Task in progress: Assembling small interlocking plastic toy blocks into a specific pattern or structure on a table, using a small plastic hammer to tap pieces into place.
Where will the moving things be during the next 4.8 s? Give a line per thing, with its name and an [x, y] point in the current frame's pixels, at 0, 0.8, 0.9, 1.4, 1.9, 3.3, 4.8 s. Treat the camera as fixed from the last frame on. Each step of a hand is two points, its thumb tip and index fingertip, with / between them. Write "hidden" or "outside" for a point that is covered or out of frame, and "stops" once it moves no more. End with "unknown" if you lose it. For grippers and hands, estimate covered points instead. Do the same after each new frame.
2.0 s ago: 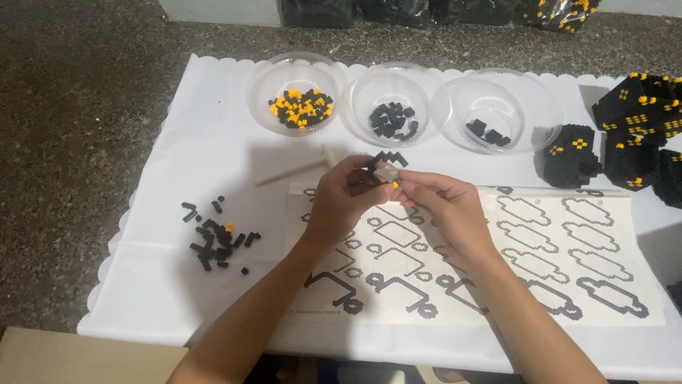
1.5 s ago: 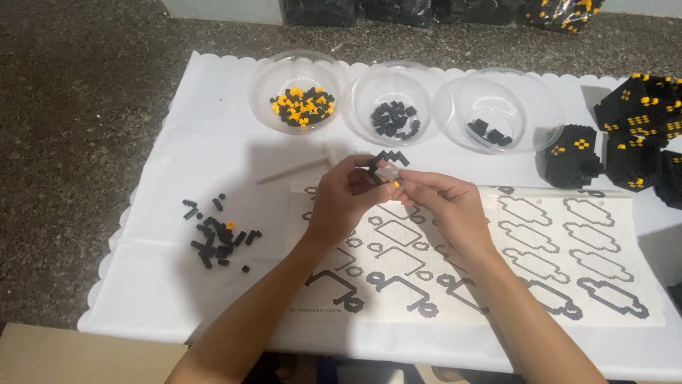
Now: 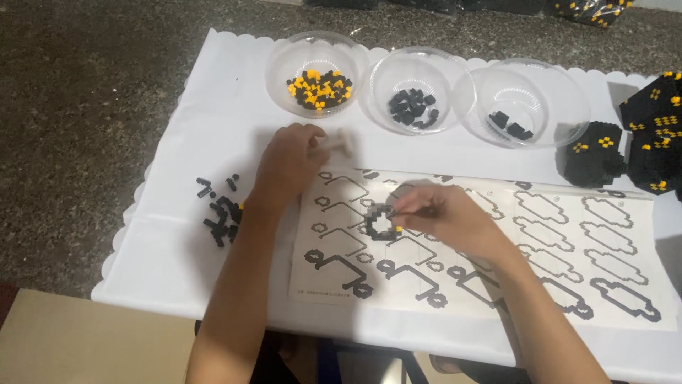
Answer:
black toy block ring with a yellow piece: [383, 222] [380, 224] [380, 224] [380, 224] [379, 225] [380, 224] [398, 225]
small white plastic hammer: [322, 147] [375, 204] [378, 204] [369, 203] [367, 203] [379, 203] [371, 180]
left hand: [323, 153]/[323, 134] [375, 205]/[376, 206] [378, 204]/[379, 203] [376, 209]/[377, 207] [377, 212]/[377, 211] [380, 207]/[380, 201] [372, 182]/[376, 180]
right hand: [399, 219]/[388, 208] [392, 239]/[387, 185] [394, 239]/[388, 184] [394, 239]/[387, 189] [394, 237]/[387, 188] [394, 238]/[389, 188] [412, 244]/[398, 214]

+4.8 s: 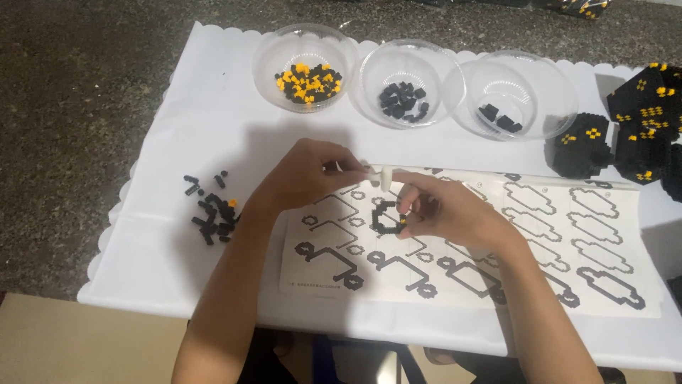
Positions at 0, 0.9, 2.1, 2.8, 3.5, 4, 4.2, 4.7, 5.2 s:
black toy block ring with a yellow piece: [388, 218] [389, 215] [386, 217] [387, 212] [388, 218] [388, 214] [388, 214] [391, 206] [394, 187]
small white plastic hammer: [359, 173] [360, 182] [373, 196] [356, 173] [370, 196] [356, 181] [354, 182] [318, 139] [318, 141]
left hand: [361, 175]/[365, 173] [362, 185]/[363, 182] [382, 202]/[383, 205] [358, 184]/[358, 181] [388, 205]/[384, 202] [365, 189]/[366, 185] [362, 193]/[362, 192] [326, 141]/[326, 136] [322, 141]/[326, 134]
right hand: [402, 236]/[387, 207] [401, 234]/[387, 177] [400, 232]/[388, 174] [400, 232]/[389, 178] [403, 238]/[392, 177] [399, 235]/[386, 171] [400, 234]/[386, 173] [401, 230]/[388, 168] [409, 208]/[406, 149]

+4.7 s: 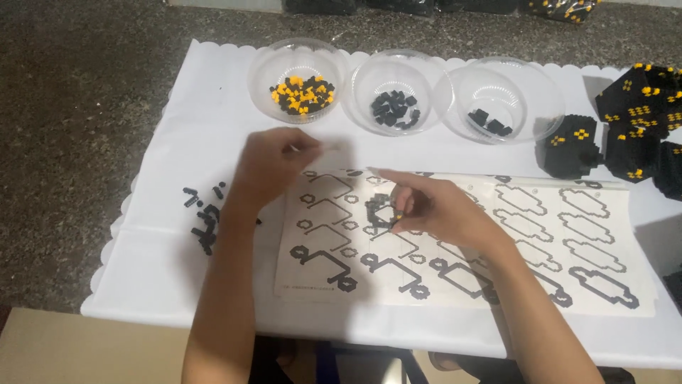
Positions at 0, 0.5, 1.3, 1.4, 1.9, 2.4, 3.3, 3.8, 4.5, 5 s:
black toy block ring with a yellow piece: [383, 210] [384, 192] [398, 177] [398, 176] [395, 167] [395, 168] [396, 168] [389, 183] [381, 218] [381, 219]
small white plastic hammer: [311, 148] [312, 150] [373, 152] [372, 150] [363, 142] [364, 144] [364, 144] [363, 157] [356, 180] [356, 193]
left hand: [319, 149]/[319, 145] [316, 150]/[319, 144] [381, 171]/[383, 155] [381, 170]/[383, 153] [374, 162]/[375, 145] [376, 164]/[375, 147] [377, 164]/[376, 148] [372, 175]/[372, 161] [359, 181]/[363, 178] [362, 196]/[365, 192]
right hand: [393, 234]/[379, 174] [400, 212]/[395, 155] [418, 194]/[417, 145] [418, 193]/[418, 144] [420, 182]/[408, 153] [427, 180]/[412, 153] [429, 180]/[412, 154] [416, 187]/[400, 166] [381, 234]/[373, 179] [385, 235]/[375, 176]

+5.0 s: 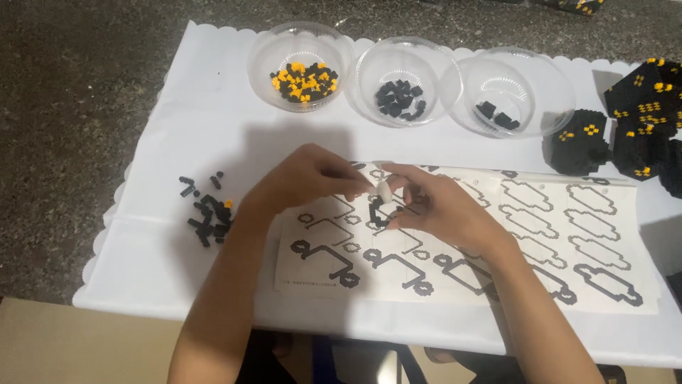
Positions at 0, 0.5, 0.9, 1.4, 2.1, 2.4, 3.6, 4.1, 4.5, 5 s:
black toy block ring with a yellow piece: [385, 212] [385, 212] [386, 212] [386, 213] [385, 211] [383, 210] [380, 195] [405, 161] [413, 151] [418, 149]
small white plastic hammer: [360, 185] [361, 202] [380, 183] [389, 190] [304, 129] [300, 138] [297, 153] stops
left hand: [366, 188]/[369, 184] [368, 210]/[368, 203] [385, 192]/[389, 188] [393, 198]/[393, 199] [313, 128]/[313, 124] [305, 137]/[311, 131] [223, 207]/[230, 185] [228, 186]/[240, 166] [348, 107]/[352, 84] [395, 114]/[392, 97]
right hand: [389, 228]/[380, 168] [388, 228]/[379, 172] [403, 230]/[394, 167] [406, 229]/[396, 170] [398, 231]/[391, 178] [395, 230]/[391, 170] [399, 211]/[391, 164] [427, 174]/[423, 134] [436, 161]/[433, 125] [440, 156]/[438, 125]

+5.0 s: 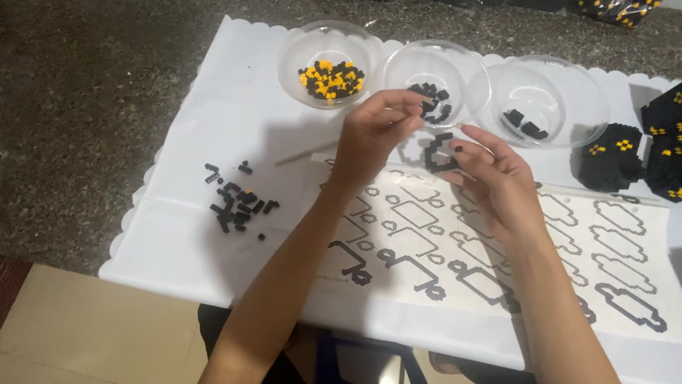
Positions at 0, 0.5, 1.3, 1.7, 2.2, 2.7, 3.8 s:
black toy block ring with a yellow piece: [441, 153] [447, 156] [425, 168] [426, 176] stops
small yellow toy block: hidden [407, 116] [418, 126] [424, 130] hidden hidden [436, 160]
left hand: [420, 116]/[418, 98] [416, 120]/[412, 102] [426, 138]/[425, 126] [427, 137]/[427, 124] [430, 146]/[435, 137] [433, 155]/[437, 147] [426, 157]/[436, 156]
right hand: [463, 161]/[463, 130] [466, 158]/[464, 129] [453, 165]/[455, 139] [446, 167]/[449, 149] stops

